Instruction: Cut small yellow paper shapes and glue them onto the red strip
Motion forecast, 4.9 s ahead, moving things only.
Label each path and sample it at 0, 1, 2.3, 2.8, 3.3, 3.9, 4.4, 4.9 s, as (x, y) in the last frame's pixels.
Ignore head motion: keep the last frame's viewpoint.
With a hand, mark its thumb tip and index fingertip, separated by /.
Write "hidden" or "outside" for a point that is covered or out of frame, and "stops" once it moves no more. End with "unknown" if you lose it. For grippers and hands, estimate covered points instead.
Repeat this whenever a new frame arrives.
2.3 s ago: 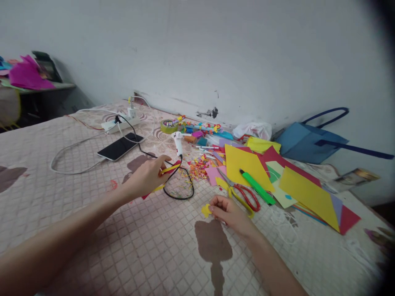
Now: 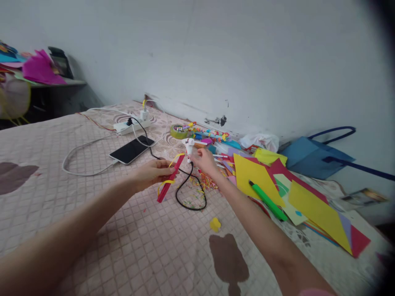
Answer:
white hot glue gun: (189, 148) (209, 169) (207, 169) (207, 169) (208, 169) (192, 157) stops
left hand: (175, 170)/(178, 169) (173, 173)/(173, 170) (175, 174)/(175, 169) (176, 174)/(175, 170) (176, 173)/(174, 169) (177, 177)/(173, 171) (179, 179)/(176, 173) (182, 183)/(179, 177)
right hand: (190, 157)/(195, 154) (205, 181)/(204, 184) (202, 181)/(198, 178) (202, 180)/(198, 175) (203, 179)/(201, 179) (188, 164)/(191, 167) (212, 208)/(213, 207) (219, 212)/(216, 214)

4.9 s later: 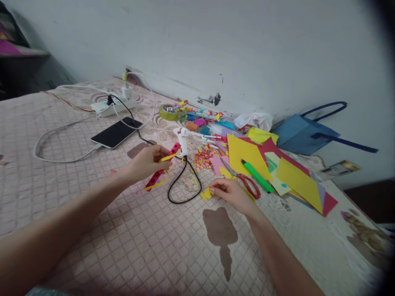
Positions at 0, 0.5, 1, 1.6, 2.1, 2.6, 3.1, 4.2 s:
red paper strip with yellow trim: (163, 167) (166, 170) (165, 170) (165, 170) (165, 170) (163, 171) (156, 177) (156, 177)
small yellow paper shape: (206, 193) (192, 152) (186, 147) (182, 147) (183, 147) (180, 150) (173, 155) (171, 158)
small yellow paper shape: (206, 197) (206, 197) (206, 197) (206, 197) (206, 197) (206, 197) (206, 195) (179, 152)
left hand: (173, 165)/(170, 158) (178, 168)/(176, 162) (179, 168)/(175, 162) (180, 168)/(176, 162) (179, 168)/(176, 162) (175, 167)/(172, 164) (167, 173)/(161, 169) (182, 158)/(175, 161)
right hand: (211, 189)/(209, 191) (194, 152)/(198, 156) (188, 146)/(193, 150) (184, 147)/(190, 150) (189, 143)/(189, 144) (202, 150)/(201, 153) (208, 196)/(208, 194) (192, 155)/(194, 159)

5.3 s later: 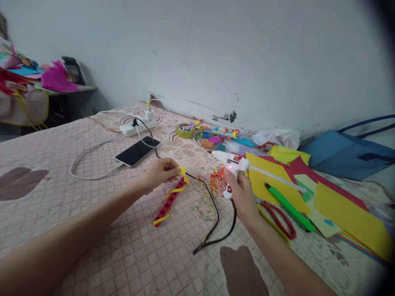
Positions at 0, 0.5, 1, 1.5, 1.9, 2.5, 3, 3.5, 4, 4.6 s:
white hot glue gun: (232, 165) (231, 175) (230, 175) (230, 176) (228, 176) (226, 178) (227, 177) (238, 176) (234, 182) (233, 183)
left hand: (183, 172)/(178, 173) (184, 172)/(180, 172) (187, 174)/(181, 175) (181, 171)/(177, 172) (185, 175)/(180, 174) (184, 177)/(180, 177) (184, 176)/(179, 176) (180, 172)/(183, 172) (179, 179)/(186, 179) (179, 179)/(186, 179)
right hand: (225, 172)/(227, 183) (223, 182)/(226, 190) (224, 184)/(225, 189) (223, 184)/(227, 193) (221, 185)/(224, 194) (220, 186)/(223, 196) (219, 187)/(225, 196) (234, 186)/(237, 200) (228, 192)/(234, 211) (226, 194)/(235, 214)

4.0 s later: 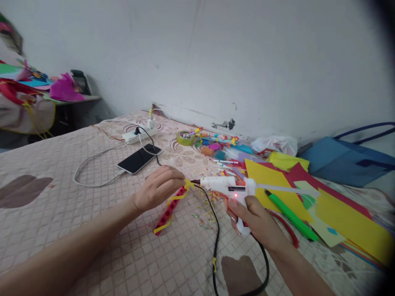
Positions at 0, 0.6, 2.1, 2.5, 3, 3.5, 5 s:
red paper strip with yellow trim: (171, 208) (171, 208) (171, 208) (171, 208) (165, 201) (171, 201) (170, 204)
white hot glue gun: (233, 189) (232, 190) (207, 164) stops
small yellow paper shape: (188, 187) (188, 187) (188, 187) (188, 187) (190, 187) (192, 178) (195, 183)
small yellow paper shape: (188, 182) (187, 182) (193, 184) (205, 177) (204, 179) (200, 179) (196, 184)
left hand: (180, 186)/(187, 186) (180, 186)/(186, 186) (187, 184)/(188, 184) (184, 187)/(178, 188) (184, 190)/(184, 184) (194, 187)/(191, 184) (195, 191)/(192, 186)
right hand: (227, 199)/(234, 219) (226, 201)/(236, 222) (198, 185)/(196, 188) (209, 180)/(209, 183) (207, 181)/(209, 185) (203, 181)/(205, 186) (198, 183)/(201, 188)

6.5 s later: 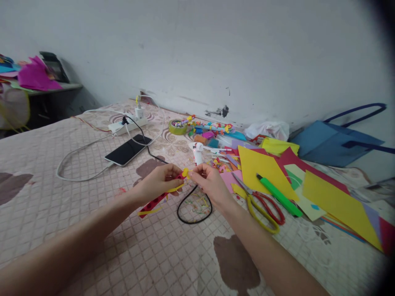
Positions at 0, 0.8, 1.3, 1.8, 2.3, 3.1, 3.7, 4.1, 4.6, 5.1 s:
red paper strip with yellow trim: (161, 195) (159, 200) (159, 201) (159, 201) (159, 201) (159, 203) (158, 203) (159, 203) (158, 200) (158, 199)
small yellow paper shape: (185, 173) (189, 182) (189, 185) (190, 187) (190, 188) (189, 190) (190, 191) (190, 191) (188, 186) (188, 185)
small yellow paper shape: (186, 173) (190, 184) (191, 186) (192, 188) (191, 189) (191, 192) (191, 193) (191, 193) (190, 188) (190, 187)
left hand: (187, 182)/(184, 178) (188, 191)/(188, 189) (188, 193)/(188, 192) (188, 194)/(188, 193) (189, 195)/(188, 193) (189, 196)/(189, 195) (190, 197)/(188, 196) (189, 197)/(188, 196) (187, 194)/(187, 192) (185, 193)/(185, 191)
right hand: (189, 172)/(194, 176) (193, 190)/(183, 176) (192, 190)/(185, 182) (193, 192)/(190, 186) (192, 194)/(190, 187) (192, 188)/(192, 190) (191, 188)/(188, 189) (193, 189)/(188, 190) (199, 184)/(188, 175) (200, 174)/(202, 177)

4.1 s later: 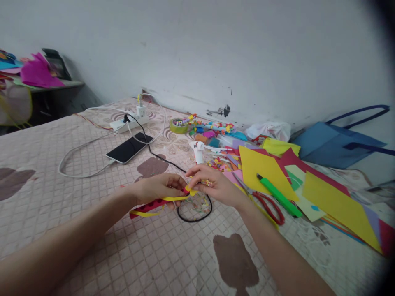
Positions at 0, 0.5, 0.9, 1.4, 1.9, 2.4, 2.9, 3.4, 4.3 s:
red paper strip with yellow trim: (159, 201) (159, 198) (159, 197) (156, 192) (146, 175) (150, 171) (150, 175) stops
small yellow paper shape: (190, 190) (189, 185) (189, 184) (185, 177) (165, 152) (167, 150) (165, 157) stops
small yellow paper shape: (192, 192) (191, 187) (191, 186) (187, 179) (167, 153) (169, 151) (167, 158) stops
left hand: (189, 196)/(189, 194) (188, 192)/(187, 190) (185, 191)/(185, 189) (183, 185)/(184, 183) (168, 162)/(165, 162) (168, 157)/(164, 155) (166, 162)/(163, 161) (180, 172)/(182, 175) (189, 188)/(178, 199)
right hand: (193, 187)/(189, 189) (200, 183)/(189, 174) (201, 173)/(203, 176) (195, 179)/(192, 162) (212, 162)/(209, 167) (221, 216)/(215, 221) (216, 227)/(214, 236) (234, 218)/(230, 219) (219, 229)/(215, 234)

